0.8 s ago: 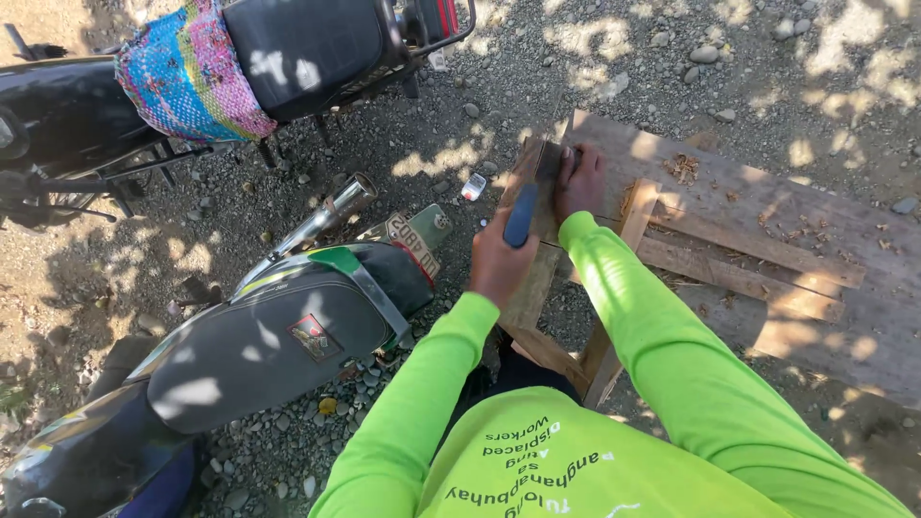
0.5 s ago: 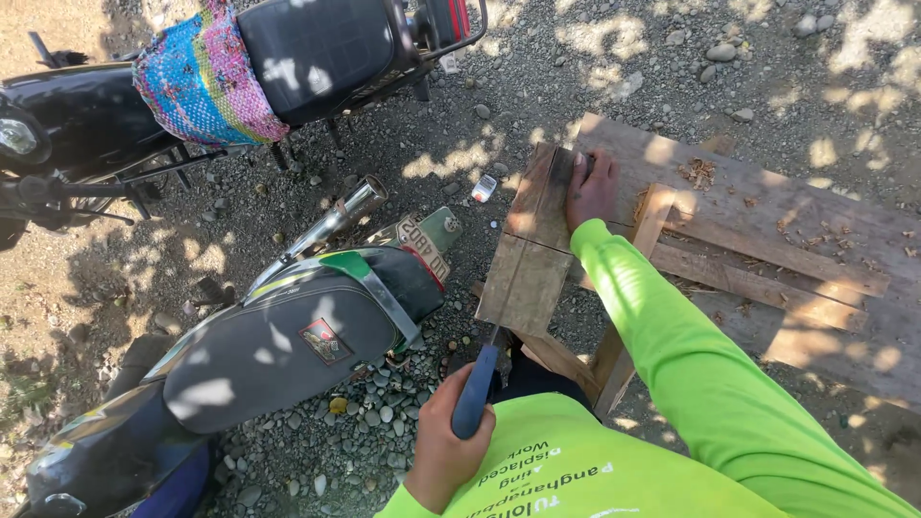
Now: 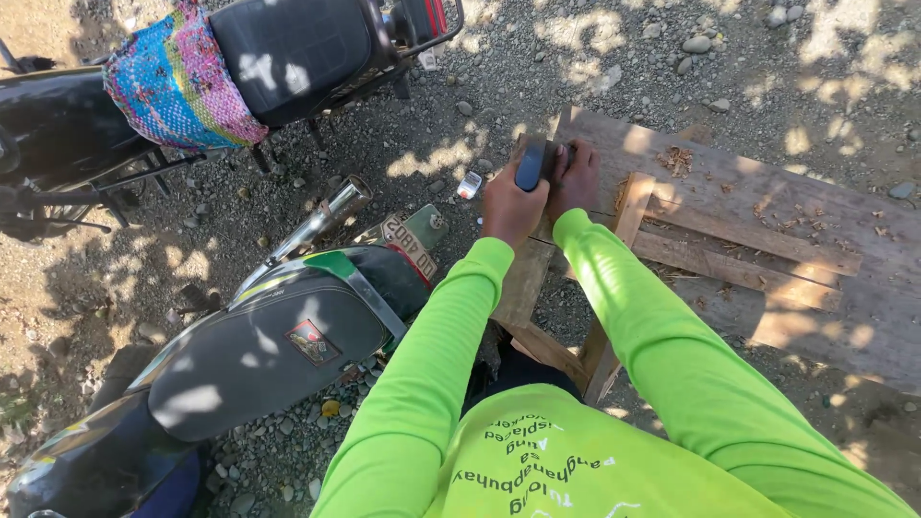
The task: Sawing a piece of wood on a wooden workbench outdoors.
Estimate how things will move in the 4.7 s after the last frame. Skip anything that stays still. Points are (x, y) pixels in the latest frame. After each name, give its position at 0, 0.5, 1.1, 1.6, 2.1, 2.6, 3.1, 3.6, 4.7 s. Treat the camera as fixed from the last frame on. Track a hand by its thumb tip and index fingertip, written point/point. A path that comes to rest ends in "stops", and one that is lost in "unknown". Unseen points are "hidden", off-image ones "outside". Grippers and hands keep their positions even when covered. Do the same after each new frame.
hand saw with blue handle: (544, 122) (485, 302) (547, 122) (495, 275) (538, 125) (491, 266) (538, 128) (496, 259) (519, 187)
left hand: (542, 183)/(531, 171) (474, 402)/(461, 361) (542, 177)/(531, 169) (480, 377)/(466, 341) (540, 196)/(525, 175) (478, 374)/(464, 337) (537, 194)/(524, 178) (481, 362)/(467, 330) (512, 262)/(503, 242)

